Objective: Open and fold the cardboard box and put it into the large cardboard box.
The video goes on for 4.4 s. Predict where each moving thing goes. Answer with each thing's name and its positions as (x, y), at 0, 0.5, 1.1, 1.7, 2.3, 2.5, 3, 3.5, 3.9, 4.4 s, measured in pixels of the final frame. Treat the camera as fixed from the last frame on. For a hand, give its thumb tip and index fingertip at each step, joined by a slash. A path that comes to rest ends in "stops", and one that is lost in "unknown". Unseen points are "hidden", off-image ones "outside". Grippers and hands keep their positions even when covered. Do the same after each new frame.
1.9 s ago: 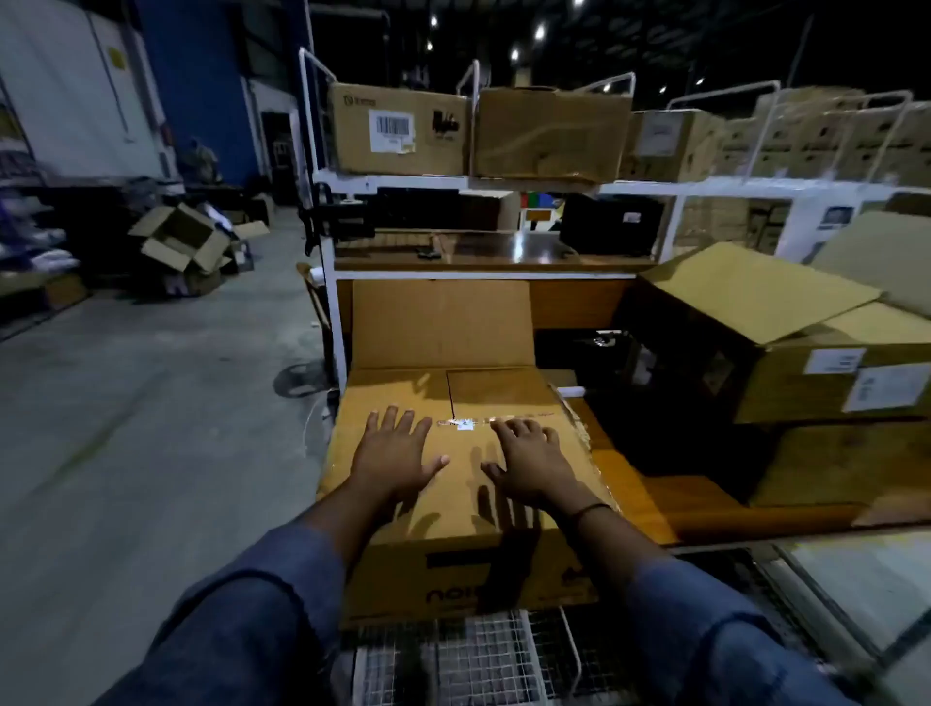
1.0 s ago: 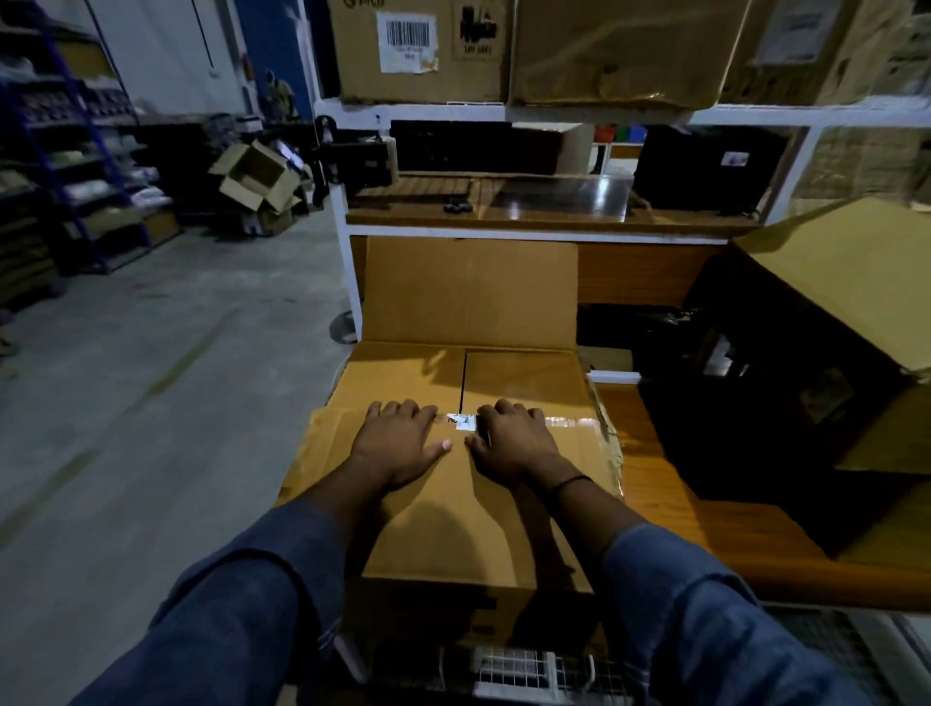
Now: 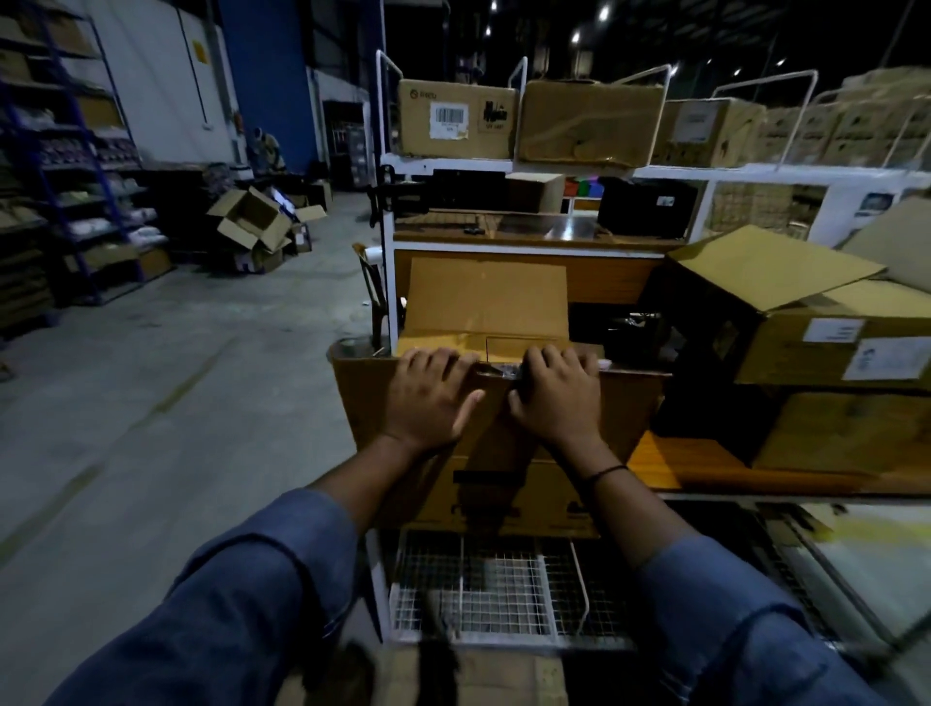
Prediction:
large brown cardboard box: (487, 415) (488, 422) (488, 423) (490, 414) (497, 397) (490, 398) (466, 404) (462, 405) (475, 405) (490, 396)
left hand: (478, 391)/(467, 355) (484, 488)/(466, 485) (464, 526)/(472, 473) (477, 493)/(475, 430) (419, 365)/(422, 318) (395, 371)/(383, 323) (346, 423)/(317, 409) (365, 438)/(358, 418) (434, 434)/(431, 418) (518, 385)/(524, 403)
right hand: (515, 399)/(535, 371) (476, 546)/(512, 521) (511, 524)/(503, 465) (467, 447)/(489, 460) (431, 360)/(414, 358) (403, 375)/(395, 368) (348, 438)/(345, 418) (364, 442)/(381, 421) (437, 433)/(463, 424) (508, 411)/(527, 377)

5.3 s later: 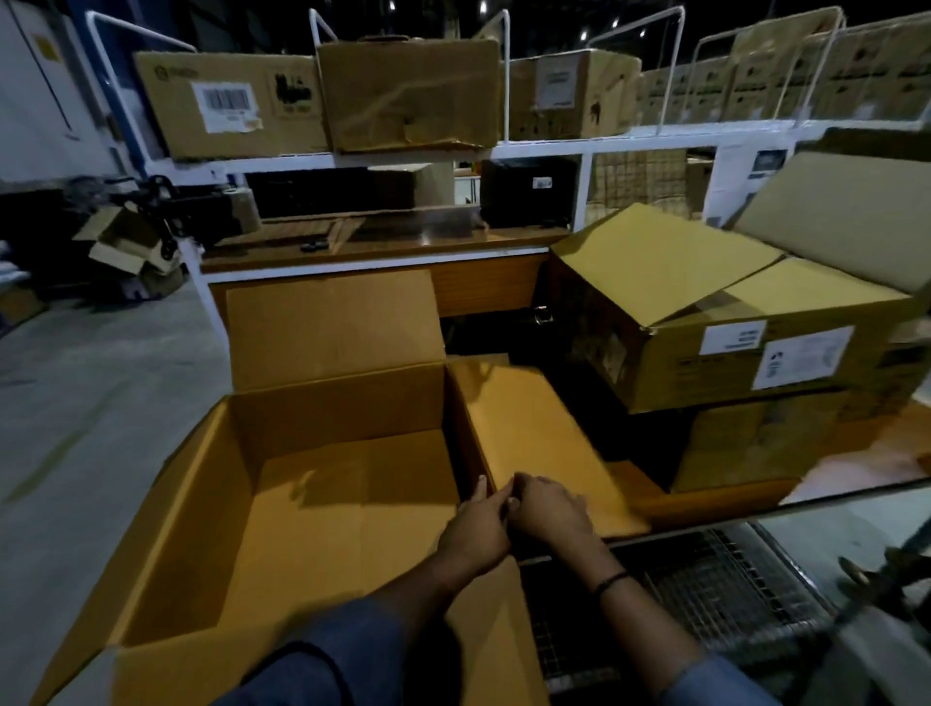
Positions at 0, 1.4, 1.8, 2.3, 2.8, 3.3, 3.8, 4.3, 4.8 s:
large brown cardboard box: (349, 495) (372, 493) (374, 490) (375, 484) (372, 479) (372, 475) (369, 475) (369, 478) (348, 468)
left hand: (530, 514)/(523, 473) (301, 677)/(289, 652) (301, 672)/(290, 646) (243, 659)/(250, 598) (246, 632)/(228, 607) (261, 612)/(245, 591) (292, 598)/(290, 574) (295, 596)/(294, 571) (421, 498)/(412, 514)
right hand: (513, 499)/(516, 490) (300, 663)/(325, 633) (301, 658)/(328, 619) (304, 631)/(365, 569) (301, 607)/(357, 545) (298, 587)/(355, 559) (286, 599)/(364, 574) (301, 586)/(362, 579) (420, 481)/(437, 497)

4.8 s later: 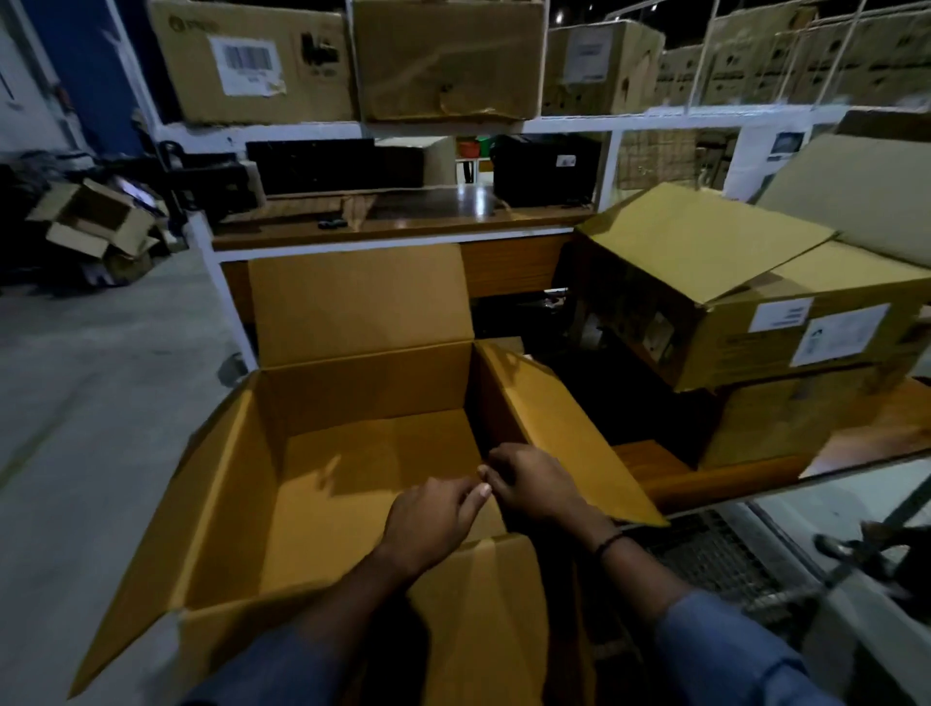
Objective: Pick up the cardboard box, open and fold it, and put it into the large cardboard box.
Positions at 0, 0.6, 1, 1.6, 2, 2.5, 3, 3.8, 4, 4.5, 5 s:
yellow cardboard box with white labels: (735, 291) (735, 291) (736, 288) (722, 300) (717, 305) (706, 311) (659, 315) (419, 331) (382, 358) (392, 427) (404, 449)
left hand: (488, 483)/(474, 499) (699, 360)/(674, 326) (713, 323)/(704, 274) (654, 332)/(650, 290) (636, 328)/(598, 326) (620, 340)/(596, 315) (579, 360)/(541, 327) (249, 441)/(213, 400) (181, 497)/(148, 460) (211, 558)/(191, 524) (257, 527)/(201, 518)
right hand: (481, 466)/(500, 481) (727, 356)/(733, 338) (752, 341)/(771, 303) (826, 325)/(885, 309) (875, 308)/(923, 328) (882, 332)/(905, 346) (834, 360)/(850, 387) (550, 387)/(594, 366) (497, 416)/(546, 398) (494, 464)/(534, 454) (472, 496)/(531, 466)

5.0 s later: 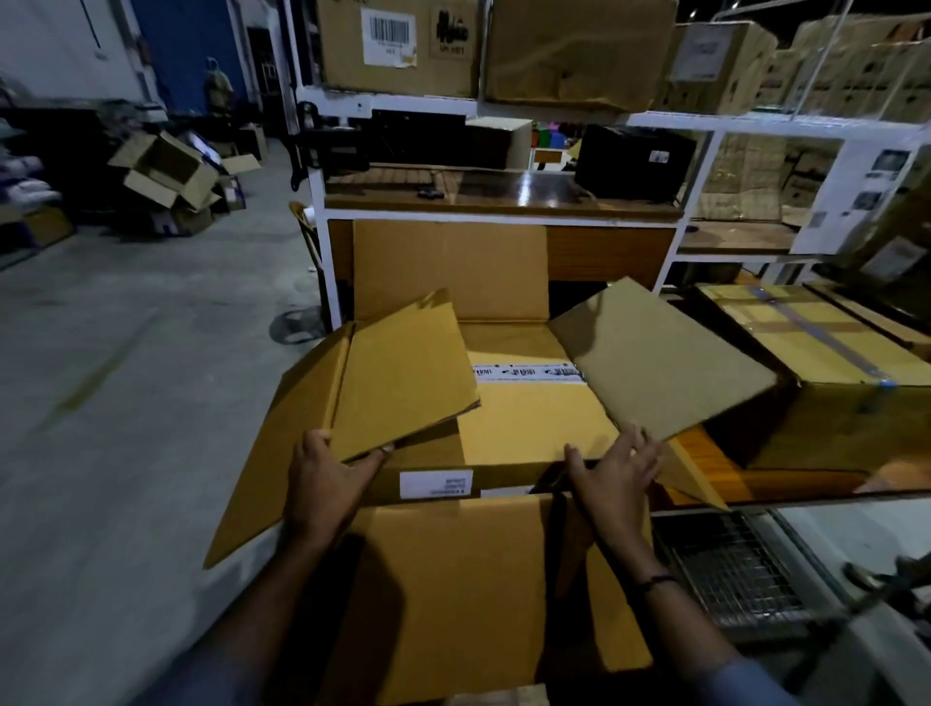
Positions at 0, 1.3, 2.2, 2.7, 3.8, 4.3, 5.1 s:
yellow cardboard box with white labels: (487, 408) (467, 412) (473, 410) (471, 409) (483, 428) (461, 460) (471, 436)
left hand: (388, 446)/(335, 434) (344, 455)/(348, 417) (425, 420)/(405, 394) (441, 409)/(415, 396) (442, 380)/(413, 384) (485, 565)/(473, 521) (457, 553)/(457, 479)
right hand: (570, 450)/(624, 432) (436, 478)/(448, 453) (467, 428)/(483, 397) (467, 414)/(479, 400) (496, 376)/(519, 393) (478, 557)/(487, 544) (482, 559)/(491, 485)

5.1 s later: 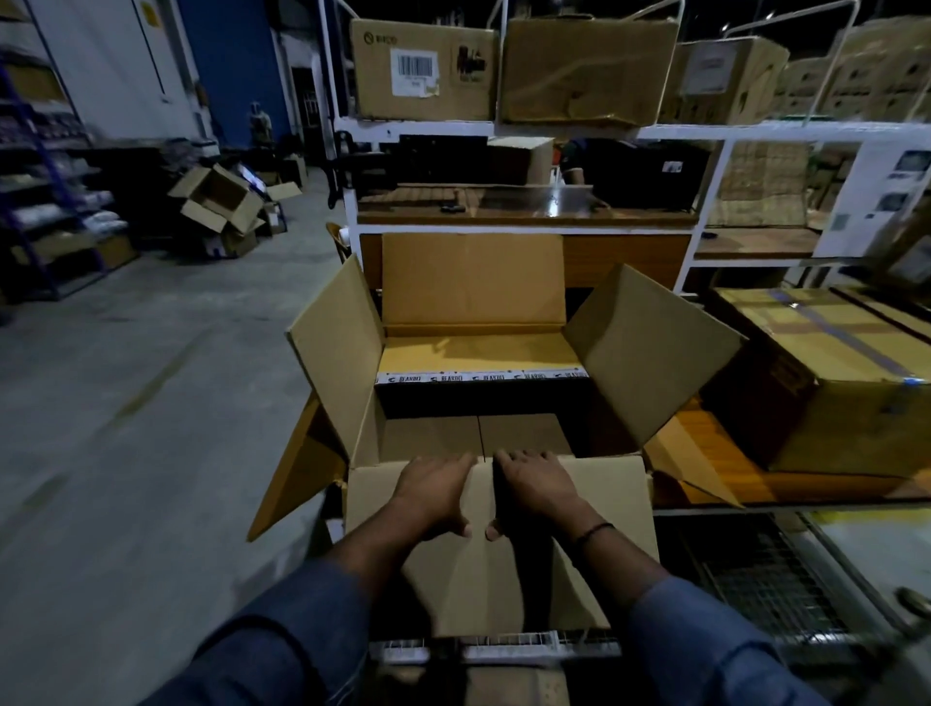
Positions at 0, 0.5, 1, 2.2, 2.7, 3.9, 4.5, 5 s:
yellow cardboard box with white labels: (483, 422) (485, 413) (485, 413) (494, 401) (480, 380) (474, 390) stops
left hand: (469, 528)/(470, 462) (471, 517)/(462, 479) (471, 508)/(471, 492) (493, 414)/(489, 415) (447, 328)/(437, 293) (432, 334)/(428, 298) (430, 336)/(429, 299) (429, 341)/(429, 301)
right hand: (492, 534)/(502, 469) (487, 516)/(504, 479) (490, 513)/(496, 487) (512, 402)/(513, 406) (502, 328)/(509, 289) (498, 330)/(500, 298) (503, 332)/(501, 302) (521, 347)/(511, 316)

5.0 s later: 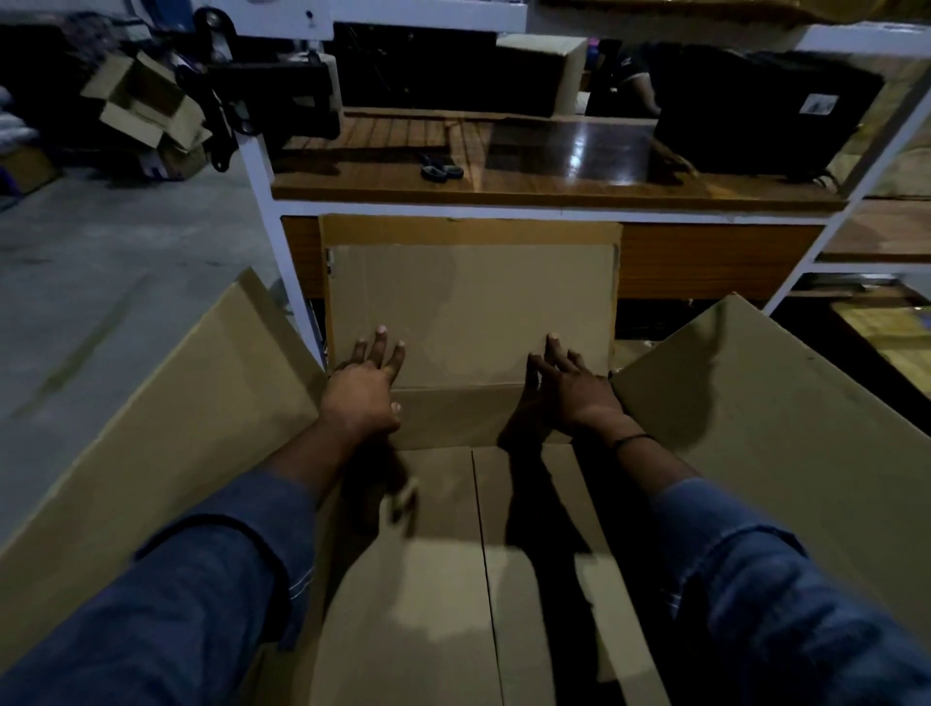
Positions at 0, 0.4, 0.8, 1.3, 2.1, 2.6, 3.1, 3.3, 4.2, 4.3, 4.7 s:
yellow cardboard box with white labels: (480, 502) (484, 512) (491, 532) (500, 550) (515, 621) (514, 664) (553, 609) (553, 601) (590, 514) stops
left hand: (401, 407)/(402, 337) (406, 410)/(401, 346) (370, 459)/(361, 385) (340, 531)/(322, 454) (513, 620)/(492, 521) outside/(756, 597) outside outside outside outside outside/(930, 470)
right hand: (548, 411)/(533, 355) (558, 409)/(558, 356) (598, 433)/(610, 364) (646, 477)/(653, 416) (651, 594)/(662, 499) (810, 670)/(834, 565) outside outside outside outside outside

